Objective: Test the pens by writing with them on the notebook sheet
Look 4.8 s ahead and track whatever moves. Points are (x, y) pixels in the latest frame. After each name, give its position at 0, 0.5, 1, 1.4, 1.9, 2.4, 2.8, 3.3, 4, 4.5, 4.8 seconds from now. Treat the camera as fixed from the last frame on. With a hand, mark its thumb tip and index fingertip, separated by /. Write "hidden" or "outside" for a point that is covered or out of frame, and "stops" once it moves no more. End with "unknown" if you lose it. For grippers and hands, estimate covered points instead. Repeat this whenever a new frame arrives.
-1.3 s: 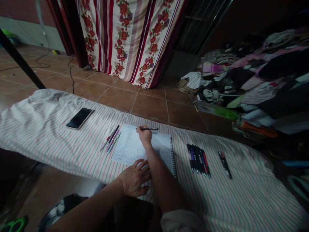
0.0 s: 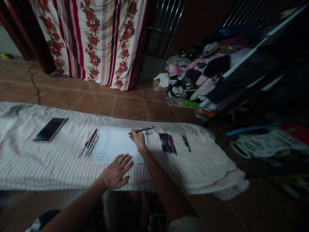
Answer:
black pen: (142, 130) (180, 140) (182, 141) (175, 143) (174, 143) (174, 142) (174, 143) (174, 144) stops
left hand: (129, 178)/(134, 164) (128, 178)/(135, 166) (128, 178)/(135, 166) (128, 178)/(136, 166) (128, 179)/(134, 165) (129, 180)/(134, 165) (127, 178)/(135, 166) (128, 178)/(135, 166) (129, 180)/(133, 165) (82, 168)/(86, 159) (73, 158)/(73, 152)
right hand: (132, 128)/(130, 134) (172, 149)/(175, 150) (175, 147)/(179, 148) (175, 149)/(176, 147) (176, 148)/(175, 145) (177, 148)/(175, 147) (177, 149)/(175, 147) (177, 150)/(174, 147) (142, 166)/(140, 160) (134, 172)/(135, 162) (135, 170)/(135, 162)

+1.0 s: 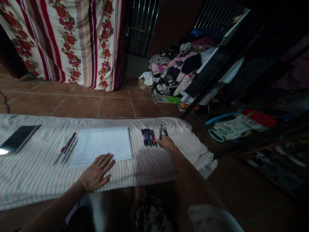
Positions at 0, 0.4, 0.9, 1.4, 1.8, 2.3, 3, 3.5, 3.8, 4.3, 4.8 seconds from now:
black pen: (161, 133) (156, 136) (155, 136) (154, 135) (154, 136) stops
left hand: (109, 176)/(116, 163) (109, 175)/(116, 163) (109, 176)/(115, 162) (109, 177)/(115, 162) (109, 176)/(116, 162) (109, 175)/(116, 163) (109, 177)/(113, 162) (56, 174)/(60, 164) (45, 166)/(46, 159) (53, 163)/(51, 160) (54, 162)/(54, 159)
right hand: (156, 140)/(160, 140) (156, 141)/(157, 140) (156, 140)/(156, 138) (157, 140)/(156, 140) (158, 141)/(157, 140) (158, 141)/(156, 139) (123, 161)/(122, 156) (115, 169)/(117, 159) (116, 167)/(117, 159) (116, 170)/(116, 161) (116, 170)/(116, 161)

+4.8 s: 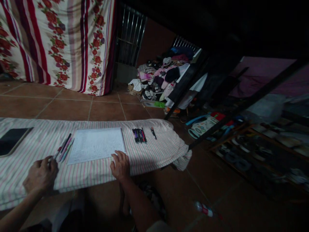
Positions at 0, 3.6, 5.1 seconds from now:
right hand: (112, 163)/(112, 155) (148, 138)/(146, 139) (143, 138)/(142, 136)

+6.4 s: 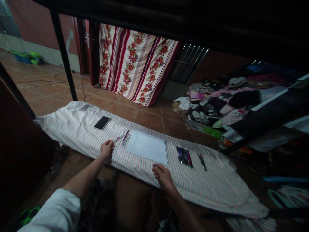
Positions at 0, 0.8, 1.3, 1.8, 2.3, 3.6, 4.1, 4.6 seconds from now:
white and pink pen: (117, 139) (145, 155) (153, 158) (142, 168) (148, 168) (146, 148) (145, 145) (142, 142)
left hand: (114, 140)/(113, 140) (146, 169)/(145, 165) (147, 170)/(146, 171) (149, 175)/(149, 173) (146, 169)/(144, 166) (151, 148)/(150, 146) (148, 143)/(148, 144) (146, 142)/(145, 142)
right hand: (154, 166)/(153, 166) (147, 162)/(144, 165) (151, 166)/(148, 165) (148, 182)/(145, 185) (153, 172)/(153, 170) (155, 146)/(156, 149) unknown

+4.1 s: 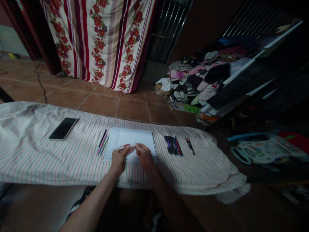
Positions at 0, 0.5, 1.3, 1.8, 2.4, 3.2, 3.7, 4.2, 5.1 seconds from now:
white and pink pen: (126, 148) (121, 146) (120, 145) (120, 144) (119, 145) (118, 144) (119, 144) (121, 143) (124, 142)
left hand: (130, 146)/(130, 145) (127, 144)/(127, 143) (127, 144)/(126, 143) (126, 144)/(126, 142) (125, 143)/(125, 142) (125, 142)/(123, 142) (125, 142)/(124, 143) (125, 142)/(125, 142) (128, 141)/(127, 141)

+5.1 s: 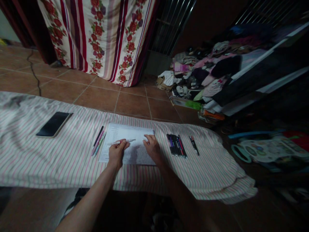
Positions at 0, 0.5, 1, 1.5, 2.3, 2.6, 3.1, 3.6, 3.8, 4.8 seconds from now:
right hand: (145, 141)/(143, 135) (144, 142)/(143, 138) (144, 144)/(143, 141) (144, 145)/(143, 142) (136, 143)/(134, 142) (138, 143)/(135, 142) (140, 145)/(138, 144) (140, 145)/(138, 143) (142, 145)/(140, 143) (136, 144)/(134, 143)

